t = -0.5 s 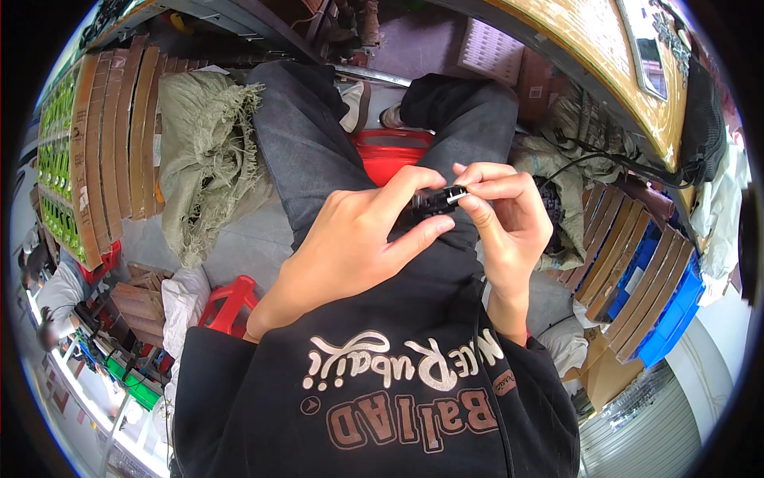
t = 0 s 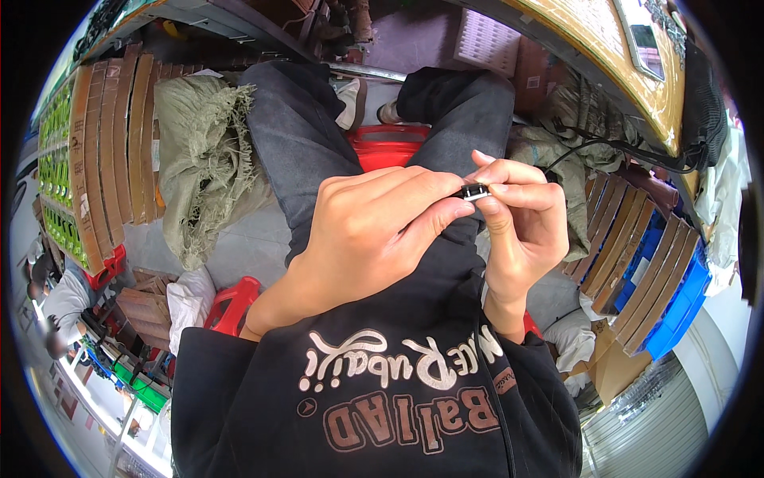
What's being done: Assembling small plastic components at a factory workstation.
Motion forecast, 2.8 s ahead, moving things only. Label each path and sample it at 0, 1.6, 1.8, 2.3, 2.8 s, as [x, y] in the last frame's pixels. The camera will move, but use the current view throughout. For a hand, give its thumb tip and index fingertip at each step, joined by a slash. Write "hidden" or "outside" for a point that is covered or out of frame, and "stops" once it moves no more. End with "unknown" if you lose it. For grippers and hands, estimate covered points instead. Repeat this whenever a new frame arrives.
small black plastic component with metal clip: [473, 192] [462, 191] [482, 195] [490, 200] [484, 193]
right hand: [474, 198]/[496, 192] [469, 199]/[487, 183] [478, 207]/[504, 185] [485, 211]/[514, 191] [481, 210]/[507, 188]

